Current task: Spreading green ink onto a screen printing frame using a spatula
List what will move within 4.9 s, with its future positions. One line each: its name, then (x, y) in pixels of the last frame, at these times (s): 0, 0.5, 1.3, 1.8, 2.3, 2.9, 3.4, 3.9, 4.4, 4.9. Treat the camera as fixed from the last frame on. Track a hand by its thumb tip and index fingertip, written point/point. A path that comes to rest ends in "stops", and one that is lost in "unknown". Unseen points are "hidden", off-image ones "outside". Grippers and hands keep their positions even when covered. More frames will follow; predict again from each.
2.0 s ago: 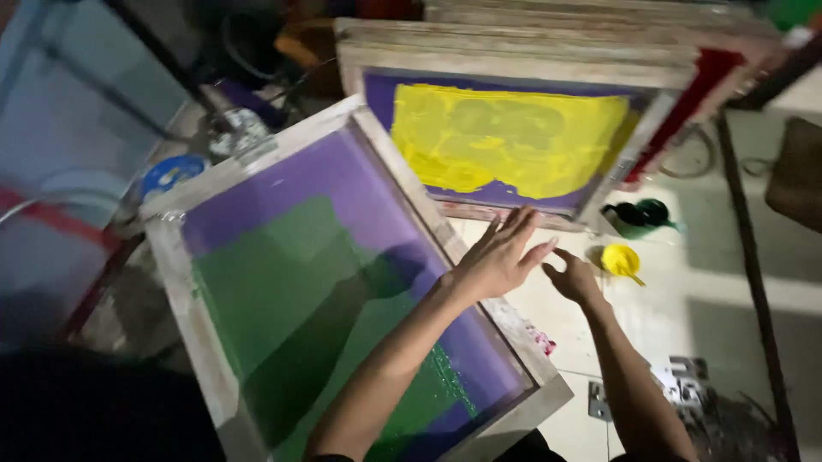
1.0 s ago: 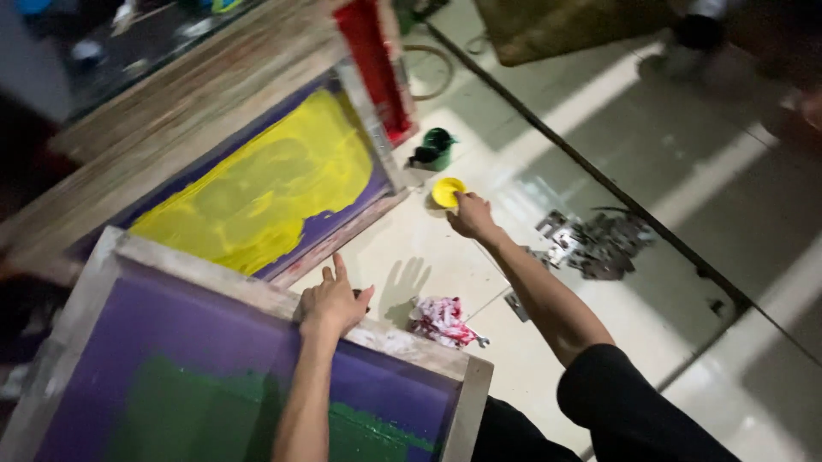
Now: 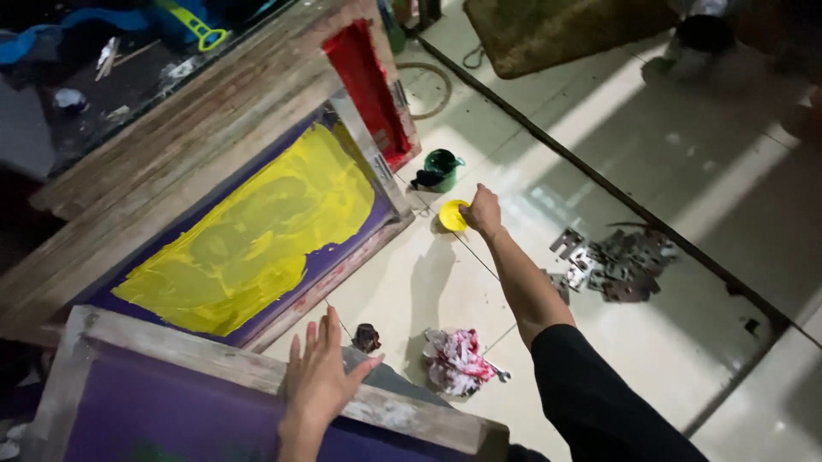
green ink cup: (438, 171) (438, 171) (438, 171) (438, 171) (438, 171) (418, 161) (445, 135) (226, 196) outside outside
green spatula with ring handle: (455, 163) (455, 163) (455, 163) (455, 163) (455, 163) (427, 158) (472, 119) (235, 158) (42, 460) outside
left hand: (381, 356)/(330, 308) (403, 275)/(370, 229) (395, 202)/(367, 163) (390, 203)/(362, 166) (398, 194)/(357, 156) (385, 189)/(343, 152) (326, 210)/(263, 168) (152, 395)/(108, 375) outside outside
right hand: (458, 205)/(480, 185) (444, 197)/(464, 184) (421, 184)/(449, 160) (434, 179)/(450, 162) (426, 172)/(445, 152) (401, 162)/(423, 162) (434, 144)/(461, 115) (223, 263)/(189, 159) outside/(12, 440) outside

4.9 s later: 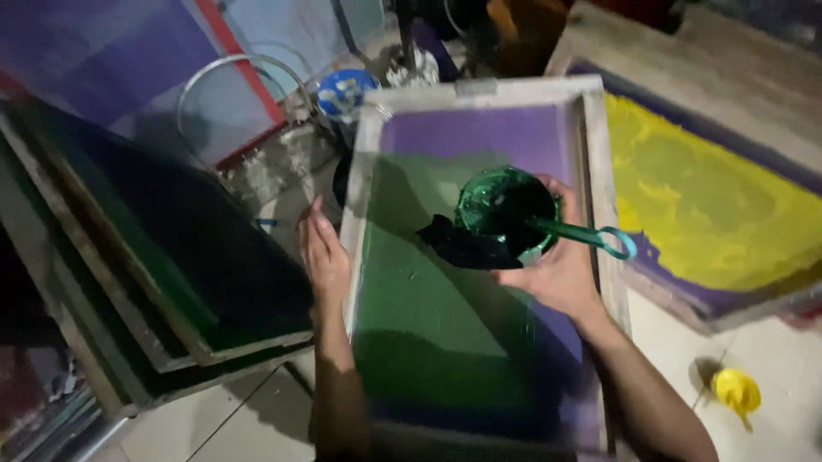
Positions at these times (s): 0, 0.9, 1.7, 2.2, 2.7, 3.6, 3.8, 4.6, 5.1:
green ink cup: (502, 218) (502, 228) (437, 239) (408, 270) (413, 264) (454, 268) (454, 262) (436, 249) (496, 221)
green spatula with ring handle: (578, 234) (557, 243) (481, 259) (427, 307) (431, 302) (491, 307) (496, 294) (477, 255) (550, 228)
left hand: (317, 219)/(318, 194) (408, 181)/(394, 144) (400, 241)/(427, 243) (390, 266)/(443, 256) (391, 264)/(446, 254) (397, 256)/(443, 250) (400, 257)/(442, 250) (414, 254)/(448, 247) (359, 239)/(401, 230)
right hand: (486, 269)/(542, 179) (482, 274)/(535, 199) (425, 289)/(490, 189) (695, 278)/(558, 243) (718, 376)/(714, 377) (459, 324)/(512, 209) (447, 312)/(508, 212) (432, 311)/(458, 226) (462, 293)/(526, 210)

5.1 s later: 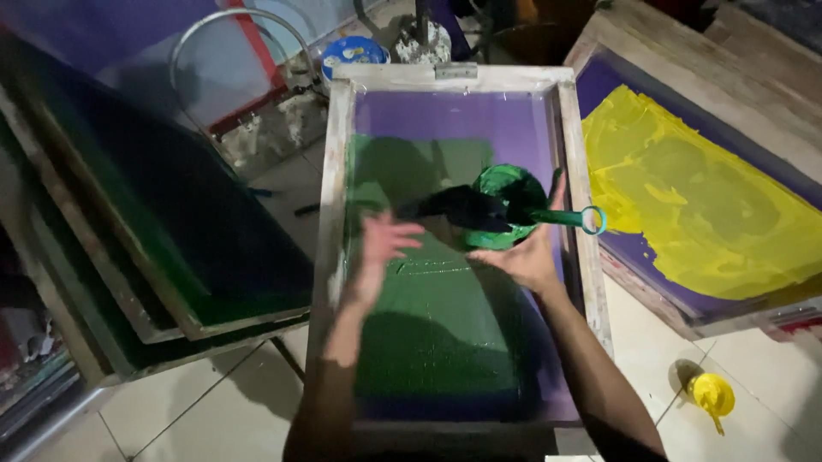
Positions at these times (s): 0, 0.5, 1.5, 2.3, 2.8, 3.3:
green ink cup: (503, 207) (437, 240) (412, 219) (442, 226) (428, 235) (387, 234)
green spatula with ring handle: (560, 218) (475, 270) (434, 243) (482, 255) (467, 256) (410, 266)
left hand: (364, 215)/(407, 208) (307, 221)/(312, 212) (288, 229)/(298, 218) (426, 296)/(389, 229) (442, 282)/(418, 222) (387, 256)/(412, 246)
right hand: (464, 277)/(538, 198) (421, 296)/(479, 217) (399, 265)/(471, 185) (422, 277)/(511, 189) (452, 274)/(523, 177) (743, 380)/(746, 370)

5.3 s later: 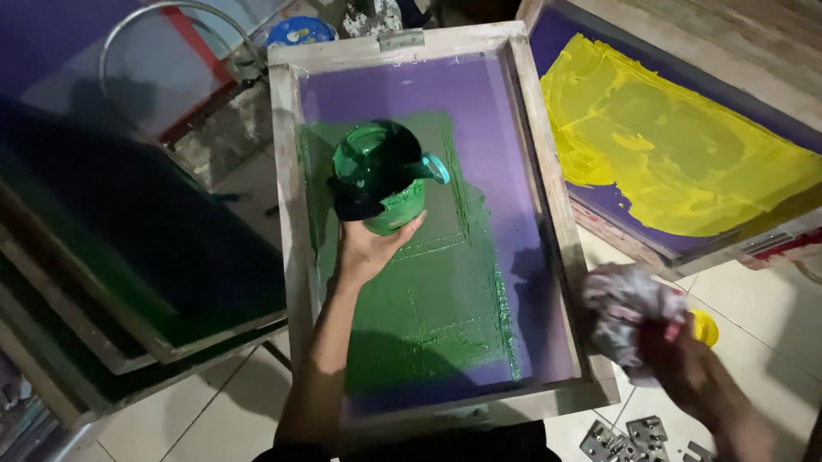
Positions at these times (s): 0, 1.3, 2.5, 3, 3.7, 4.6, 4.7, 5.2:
green ink cup: (380, 176) (386, 179) (386, 163) (399, 189) (390, 189) (381, 188) stops
green spatula with ring handle: (419, 169) (430, 175) (436, 151) (450, 182) (436, 182) (428, 177) stops
white rag with red stains: (632, 317) (578, 288) (587, 290) (580, 287) (577, 284) (585, 286) (583, 284) (608, 286)
left hand: (413, 225)/(391, 178) (415, 226)/(399, 184) (421, 211)/(391, 162) (430, 237)/(410, 188) (419, 239)/(397, 189) (406, 239)/(383, 188) stops
right hand: (668, 329)/(626, 306) (614, 303)/(601, 301) (615, 295)/(628, 294) (593, 299)/(608, 303) (598, 303)/(609, 312) (602, 309)/(611, 262) (599, 305)/(603, 283) (611, 295)/(607, 309)

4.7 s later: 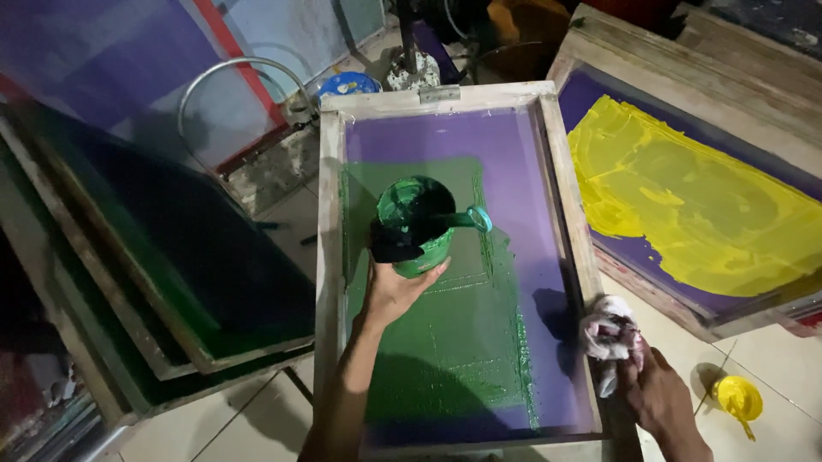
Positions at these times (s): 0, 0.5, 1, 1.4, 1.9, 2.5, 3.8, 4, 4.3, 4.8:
green ink cup: (415, 226) (413, 227) (414, 223) (412, 224) (416, 224) (421, 228) (417, 261) (425, 259) (433, 261) (437, 263)
green spatula with ring handle: (459, 219) (461, 220) (459, 219) (456, 216) (460, 219) (471, 229) (464, 268) (476, 247) (495, 253) (471, 248)
white rag with red stains: (610, 335) (636, 340) (615, 338) (618, 347) (619, 350) (615, 348) hidden hidden hidden hidden
left hand: (437, 274)/(418, 224) (433, 277)/(415, 227) (437, 270)/(421, 225) (436, 272)/(422, 229) (439, 274)/(425, 231) (443, 275)/(431, 230) (392, 286)/(398, 257) (418, 319)/(395, 259) (431, 318)/(377, 262) (443, 325)/(396, 258)
right hand: (626, 358)/(632, 337) (640, 350)/(636, 364) (615, 390)/(630, 340) (633, 373)/(639, 366) (645, 371)/(648, 353) (643, 347)/(628, 352) (729, 376)/(770, 368) unknown

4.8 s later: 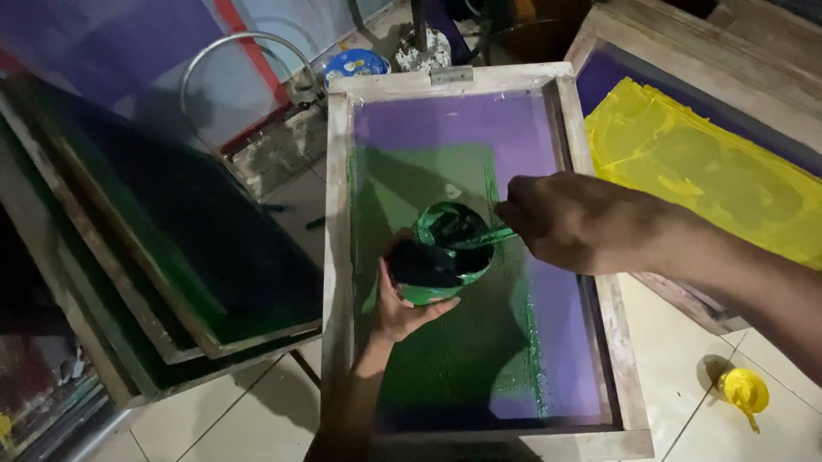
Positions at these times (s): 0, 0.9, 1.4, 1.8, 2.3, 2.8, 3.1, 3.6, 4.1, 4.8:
green ink cup: (447, 252) (415, 212) (418, 214) (421, 216) (406, 216) (419, 218) (426, 221) (410, 218) stops
green spatula with ring handle: (485, 237) (487, 230) (483, 237) (498, 241) (468, 212) (470, 209) (492, 211) (491, 191) (474, 215) (500, 205)
left hand: (451, 315)/(404, 246) (373, 229)/(422, 192) (364, 227)/(415, 197) (365, 223)/(421, 198) (372, 214)/(403, 194) (378, 221)/(408, 202) (375, 228)/(422, 215) (372, 221)/(406, 199) (370, 232)/(412, 208) (372, 222)/(407, 202)
right hand: (506, 217)/(525, 234) (520, 250)/(537, 230) (527, 260)/(527, 244) (549, 261)/(548, 240) (516, 211)/(526, 226) (512, 203)/(526, 208) (532, 193)/(545, 201) (548, 196)/(550, 198) (557, 244)/(539, 235) (565, 219)/(565, 212)

